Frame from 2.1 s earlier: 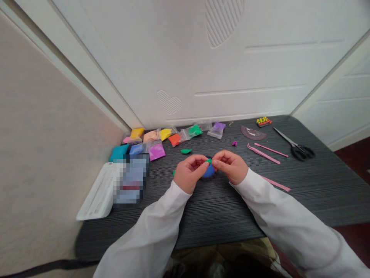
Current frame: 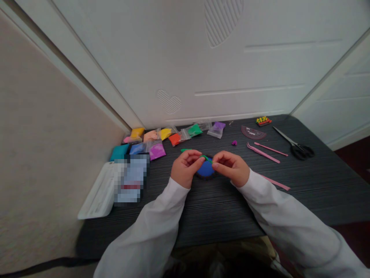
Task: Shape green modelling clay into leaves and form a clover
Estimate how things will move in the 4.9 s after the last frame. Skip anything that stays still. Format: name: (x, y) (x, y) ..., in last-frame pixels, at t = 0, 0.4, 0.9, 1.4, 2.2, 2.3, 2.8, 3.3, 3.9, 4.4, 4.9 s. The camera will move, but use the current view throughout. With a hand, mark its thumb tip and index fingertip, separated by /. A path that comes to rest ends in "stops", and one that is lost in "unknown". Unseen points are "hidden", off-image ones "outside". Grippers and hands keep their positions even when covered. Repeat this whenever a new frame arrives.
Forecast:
small piece of green clay: (207, 158) (211, 160) (214, 156) (214, 160) (205, 157) (205, 156) (207, 160) (203, 159) (197, 157) (205, 164) (204, 161)
right hand: (212, 165)/(214, 165) (211, 165)/(209, 159) (217, 157)/(217, 156) (213, 164)/(214, 161) (215, 162)/(208, 157) (215, 162)/(209, 157) (212, 164)/(209, 161) (211, 166)/(212, 157) (216, 162)/(214, 154) stops

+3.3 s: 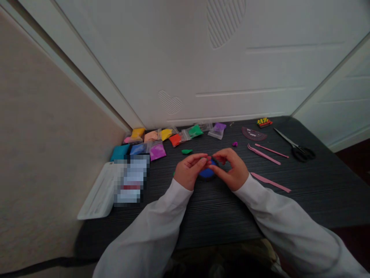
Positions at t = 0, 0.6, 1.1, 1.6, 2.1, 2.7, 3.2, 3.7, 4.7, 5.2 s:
small piece of green clay: (204, 160) (198, 158) (206, 165) (205, 163) (197, 162) (197, 162) (196, 161) (194, 160) (207, 159) (214, 161)
left hand: (206, 160)/(207, 155) (205, 159)/(200, 159) (206, 160)/(204, 157) (211, 167)/(206, 157) (193, 151)/(202, 161) (197, 153)/(201, 157) (191, 152)/(196, 150) (192, 151)/(197, 156) (207, 161)/(206, 157) (199, 157)/(205, 155)
right hand: (212, 167)/(213, 158) (217, 163)/(215, 155) (218, 162)/(216, 154) (218, 163)/(215, 155) (219, 162)/(215, 155) (219, 161)/(216, 153) (220, 161)/(216, 154) (221, 160)/(217, 153) (216, 166)/(211, 157) (216, 165)/(216, 160)

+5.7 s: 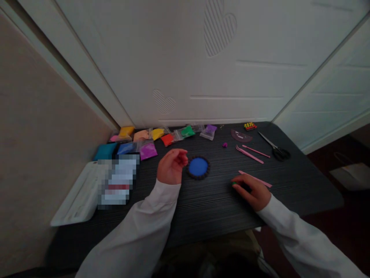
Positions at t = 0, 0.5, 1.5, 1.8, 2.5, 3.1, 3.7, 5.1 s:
small piece of green clay: (234, 184) (235, 167) (228, 167) (226, 167) (226, 171) (225, 172) (227, 169) hidden
left hand: (178, 151)/(185, 152) (134, 141)/(144, 140) (145, 142)/(155, 142) (147, 143)/(156, 143) (150, 143)/(159, 143) (147, 143)/(156, 143) (149, 143)/(156, 144) (151, 144)/(160, 144)
right hand: (235, 185)/(232, 181) (235, 170)/(232, 164) (228, 181)/(229, 165) (227, 182)/(227, 167) (228, 182)/(225, 170) (227, 185)/(223, 172) (231, 173)/(227, 167) (220, 185)/(221, 167)

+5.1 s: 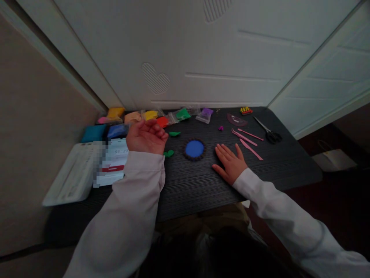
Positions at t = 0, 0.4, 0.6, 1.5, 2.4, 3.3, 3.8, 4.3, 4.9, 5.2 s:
right hand: (215, 165)/(216, 148) (221, 167)/(221, 151) (218, 162)/(221, 146) (221, 168)/(218, 153) (223, 170)/(220, 155) (220, 174)/(217, 157) (220, 171)/(218, 154) (220, 173)/(217, 157) (220, 175)/(216, 159) (221, 177)/(216, 161)

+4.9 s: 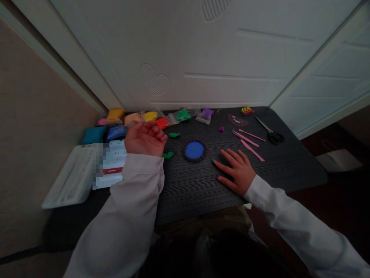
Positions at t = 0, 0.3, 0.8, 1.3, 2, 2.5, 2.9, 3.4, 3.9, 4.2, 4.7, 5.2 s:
small piece of green clay: (213, 161) (213, 162) (211, 165) (213, 163) (213, 129) (206, 76) (204, 63) (208, 68) (212, 68) (213, 70) (214, 71) (214, 76)
left hand: (142, 123)/(151, 124) (141, 123)/(152, 124) (141, 123)/(152, 124) (142, 123)/(153, 124) (181, 119)/(183, 119) (198, 79)/(199, 70) (199, 71)/(199, 57) (201, 70)/(201, 58) (204, 73)/(204, 57) (206, 73)/(208, 59) (208, 75)/(210, 59) (204, 81)/(210, 60)
right hand: (221, 177)/(217, 160) (222, 179)/(216, 163) (221, 182)/(214, 165) (219, 177)/(215, 161) (217, 135)/(215, 128) (216, 85)/(208, 64) (220, 79)/(218, 50) (212, 86)/(213, 60) (214, 86)/(212, 54) (212, 91)/(213, 56) (218, 87)/(216, 59) (220, 91)/(217, 71)

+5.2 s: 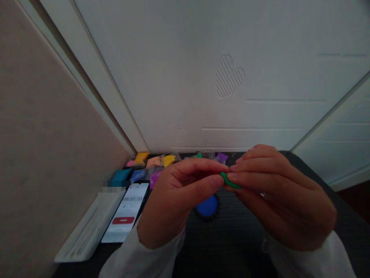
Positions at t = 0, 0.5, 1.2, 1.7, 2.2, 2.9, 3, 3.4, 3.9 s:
small piece of green clay: (229, 181) (225, 171) (233, 169) (237, 172) (232, 171) (237, 171) (237, 171) (239, 172) (240, 170)
left hand: (220, 181)/(225, 168) (213, 178)/(219, 163) (219, 187)/(226, 156) (220, 190)/(227, 163) (217, 183)/(215, 150) (226, 190)/(234, 159) (227, 193)/(234, 160) (228, 197)/(239, 166) (228, 196)/(238, 167)
right hand: (235, 190)/(232, 183) (235, 194)/(236, 156) (234, 182)/(230, 168) (235, 184)/(234, 171) (232, 184)/(232, 169) (234, 179)/(244, 162) (234, 179)/(245, 162) stops

